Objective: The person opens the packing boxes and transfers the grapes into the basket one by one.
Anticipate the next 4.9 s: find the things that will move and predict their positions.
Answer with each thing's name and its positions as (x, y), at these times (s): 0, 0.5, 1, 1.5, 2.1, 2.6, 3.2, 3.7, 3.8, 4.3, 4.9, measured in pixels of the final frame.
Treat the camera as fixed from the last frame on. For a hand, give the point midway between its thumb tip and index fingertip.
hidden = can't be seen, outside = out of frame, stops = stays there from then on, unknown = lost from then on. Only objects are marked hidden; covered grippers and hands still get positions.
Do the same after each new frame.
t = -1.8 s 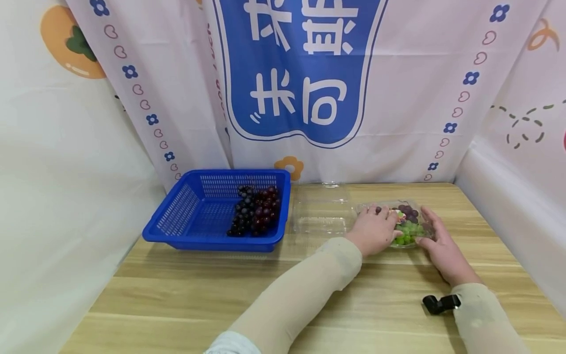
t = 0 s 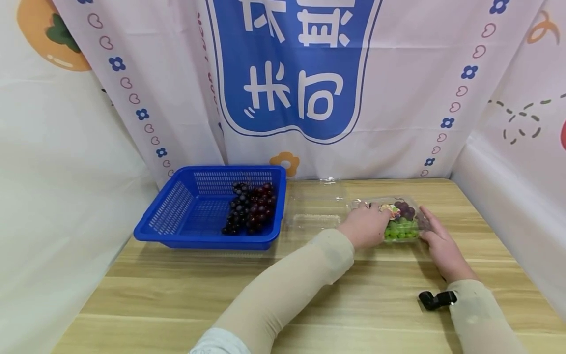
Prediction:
left hand: (378, 221) (378, 223) (377, 197) (364, 184) (388, 216) (392, 229) (390, 229) (386, 230) (385, 231) (390, 231) (385, 235)
right hand: (415, 215) (414, 215) (412, 217) (409, 218) (407, 218) stops

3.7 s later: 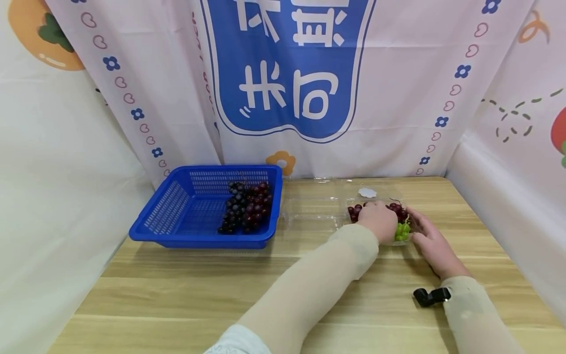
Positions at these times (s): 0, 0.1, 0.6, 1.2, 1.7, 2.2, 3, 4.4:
bunch of green grapes: (398, 232) (398, 232) (398, 232) (398, 232) (398, 232) (398, 232) (393, 231) (384, 209)
left hand: (381, 228) (380, 230) (385, 229) (380, 233) (384, 229) (382, 231) (380, 235) (373, 201)

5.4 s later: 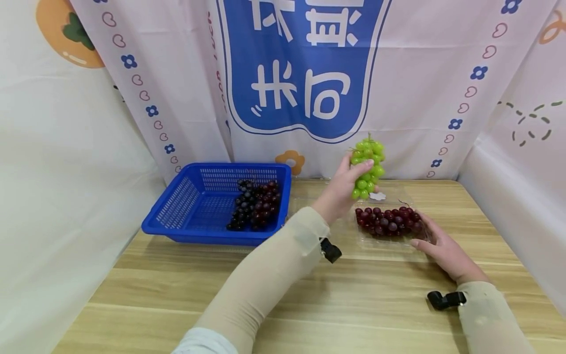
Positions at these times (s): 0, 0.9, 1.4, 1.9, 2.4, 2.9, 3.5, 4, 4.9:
bunch of green grapes: (367, 168) (279, 148) (232, 153) (220, 180) (222, 194) (224, 202) (220, 204) (226, 203) (225, 204)
left hand: (363, 154) (274, 137) (226, 142) (217, 176) (218, 186) (219, 191) (216, 201) (217, 194) (250, 148)

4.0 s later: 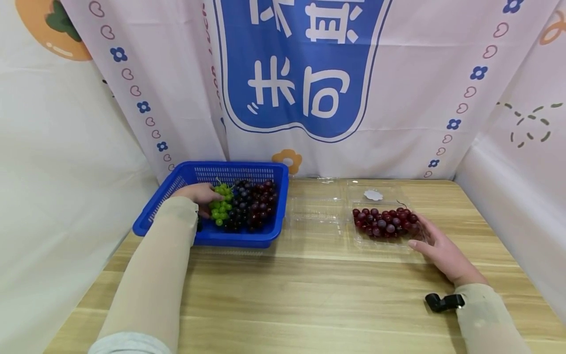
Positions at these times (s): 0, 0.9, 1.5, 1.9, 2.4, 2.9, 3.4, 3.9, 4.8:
left hand: (212, 194) (246, 147) (319, 169) (356, 191) (394, 220) (396, 222) (388, 225) (394, 230) (386, 229)

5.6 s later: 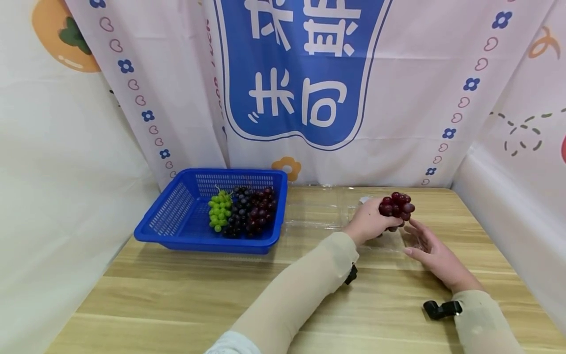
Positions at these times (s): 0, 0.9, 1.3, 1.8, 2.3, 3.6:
bunch of red grapes: (392, 210) (327, 165) (269, 169) (214, 171) (197, 189) hidden
left hand: (394, 213) (328, 142) (269, 139) (215, 150) (193, 178) unknown

